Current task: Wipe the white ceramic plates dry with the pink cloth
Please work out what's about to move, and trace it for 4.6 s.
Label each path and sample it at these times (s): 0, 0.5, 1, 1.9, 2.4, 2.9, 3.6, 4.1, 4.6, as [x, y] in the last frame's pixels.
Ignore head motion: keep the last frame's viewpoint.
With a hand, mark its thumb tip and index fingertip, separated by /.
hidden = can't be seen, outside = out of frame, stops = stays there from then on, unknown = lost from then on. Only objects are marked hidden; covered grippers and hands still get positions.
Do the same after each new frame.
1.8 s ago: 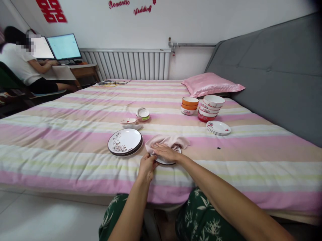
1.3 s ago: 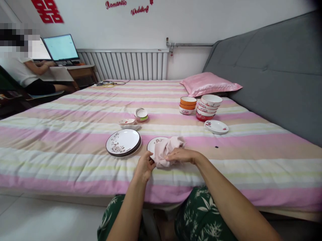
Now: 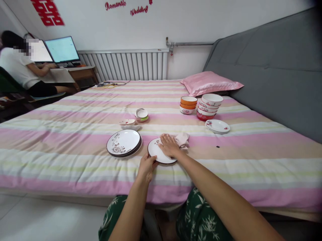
white floral plate with dark rim: [163, 151] [163, 151] [163, 150] [161, 146] [160, 145] [162, 142] [206, 120] [219, 123] [234, 121]
pink cloth: [180, 141] [184, 142] [186, 147] [189, 150] [188, 148] [188, 144] [186, 148] stops
left hand: [158, 156]/[156, 149] [158, 156]/[156, 150] [157, 156]/[155, 151] [155, 156]/[152, 151] [154, 154]/[151, 150] [157, 151]/[155, 146] [202, 127]/[199, 121] [216, 128]/[212, 124] [234, 123]/[231, 120]
right hand: [158, 143]/[161, 136] [164, 148]/[169, 139] [170, 159]/[172, 149] [181, 161]/[181, 147] [180, 160]/[179, 146] [182, 158]/[181, 144] [229, 125]/[226, 129] [229, 125]/[228, 126] [259, 125]/[250, 126]

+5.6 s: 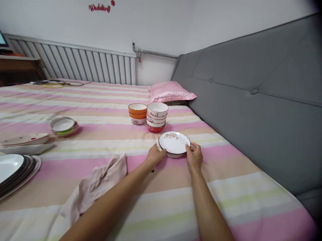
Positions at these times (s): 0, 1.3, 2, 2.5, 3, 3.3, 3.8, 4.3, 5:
white floral plate with dark rim: [8, 167] [8, 167] [12, 169] [109, 154] [116, 156] [115, 158] [116, 156] [116, 158] [109, 155]
pink cloth: [98, 185] [98, 185] [98, 185] [115, 177] [107, 145] [111, 146] [101, 142] [96, 161] [119, 141]
left hand: [166, 149]/[160, 145] outside outside [105, 168]/[100, 168] [87, 144]/[90, 149] [90, 144]/[92, 153] [92, 141]/[95, 147] [91, 141]/[99, 148] [87, 144]/[90, 148]
right hand: [187, 145]/[191, 144] [187, 170]/[196, 162] [117, 182]/[134, 165] [120, 152]/[125, 145] [101, 146]/[112, 134] [102, 153]/[107, 141] [93, 148]/[96, 136] [99, 163]/[84, 162] [130, 133]/[131, 126]

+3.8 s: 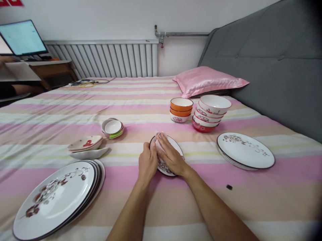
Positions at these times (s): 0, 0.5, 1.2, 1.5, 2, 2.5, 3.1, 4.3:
white floral plate with dark rim: [167, 155] [166, 157] [156, 153] [155, 153] [156, 153] [153, 150] [165, 154] [172, 160]
pink cloth: [162, 143] [162, 166] [183, 142] [178, 143] [189, 139] [210, 147] [188, 136] [183, 149]
left hand: [154, 143]/[155, 149] [151, 143]/[157, 149] [145, 145]/[147, 149] [144, 144]/[147, 148] [144, 143]/[147, 147] [140, 143]/[143, 145] [157, 144]/[158, 151] [163, 160]/[173, 152]
right hand: [159, 152]/[156, 136] [171, 170]/[155, 169] [199, 133]/[196, 123] [186, 142]/[178, 130] [196, 129]/[196, 129] [246, 117]/[234, 123] [194, 127]/[188, 119] [184, 147]/[176, 143]

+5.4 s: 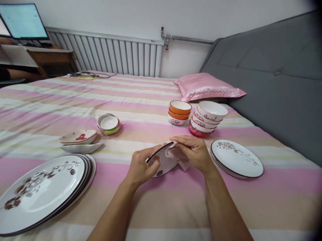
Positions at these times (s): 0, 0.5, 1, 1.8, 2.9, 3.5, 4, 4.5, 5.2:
white floral plate with dark rim: [163, 159] [164, 166] [164, 166] [167, 155] [165, 160] [165, 152] [164, 158] [159, 160] [163, 179]
pink cloth: [178, 155] [162, 160] [165, 152] [181, 149] [164, 146] [186, 145] [199, 141] [202, 152] [206, 143]
left hand: [155, 159]/[165, 146] [160, 161]/[163, 160] [158, 161]/[163, 159] [158, 161]/[162, 153] [160, 162]/[164, 160] [161, 160]/[162, 158] [158, 156]/[158, 160] [149, 150]/[141, 151] [163, 153]/[163, 164]
right hand: [176, 144]/[171, 138] [164, 153]/[154, 150] [169, 151]/[164, 144] [181, 141]/[178, 137] [168, 143]/[160, 139] [193, 133]/[192, 126] [219, 129]/[219, 124] [233, 123]/[220, 122] [220, 135]/[216, 130]

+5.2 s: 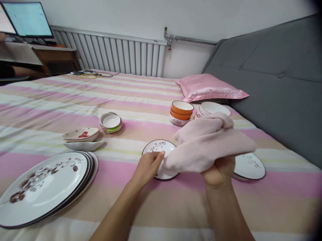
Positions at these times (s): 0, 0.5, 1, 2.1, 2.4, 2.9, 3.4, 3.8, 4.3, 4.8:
pink cloth: [209, 143] [207, 154] [178, 151] [162, 158] [161, 156] [157, 139] [157, 139] [159, 146] [157, 166] [164, 156]
left hand: [165, 152]/[165, 163] [159, 145]/[171, 160] [146, 141]/[146, 139] [143, 152]/[139, 139] [136, 143]/[133, 137] [121, 137]/[109, 120] [118, 136]/[108, 120] [113, 137]/[111, 132] [109, 143]/[106, 139] [149, 148]/[142, 144]

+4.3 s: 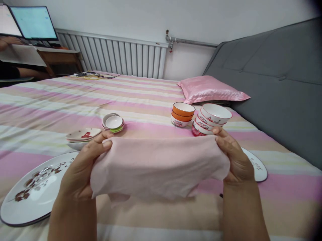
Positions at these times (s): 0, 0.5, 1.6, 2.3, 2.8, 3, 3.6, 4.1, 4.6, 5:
white floral plate with dark rim: [167, 178] [167, 178] [167, 178] [167, 178] [167, 178] [167, 178] [167, 178] [162, 161] [163, 162] [166, 164]
pink cloth: [160, 166] [167, 157] [154, 171] [171, 178] [171, 160] [173, 171] [166, 152] [162, 157] [156, 158] [154, 166]
left hand: [113, 143]/[110, 139] [152, 148]/[145, 144] [149, 165]/[151, 151] [148, 158]/[149, 145] [150, 156]/[151, 145] [151, 161]/[155, 151] [153, 165]/[160, 163] [141, 154]/[142, 156] [145, 153]/[148, 164] [142, 151]/[146, 162]
right hand: [215, 137]/[215, 133] [182, 146]/[187, 143] [169, 178]/[167, 169] [186, 168]/[196, 166] [184, 157]/[194, 157] [190, 166]/[202, 164] [185, 160]/[177, 155] [156, 156]/[168, 143] [148, 160]/[151, 145] [151, 174]/[149, 160]

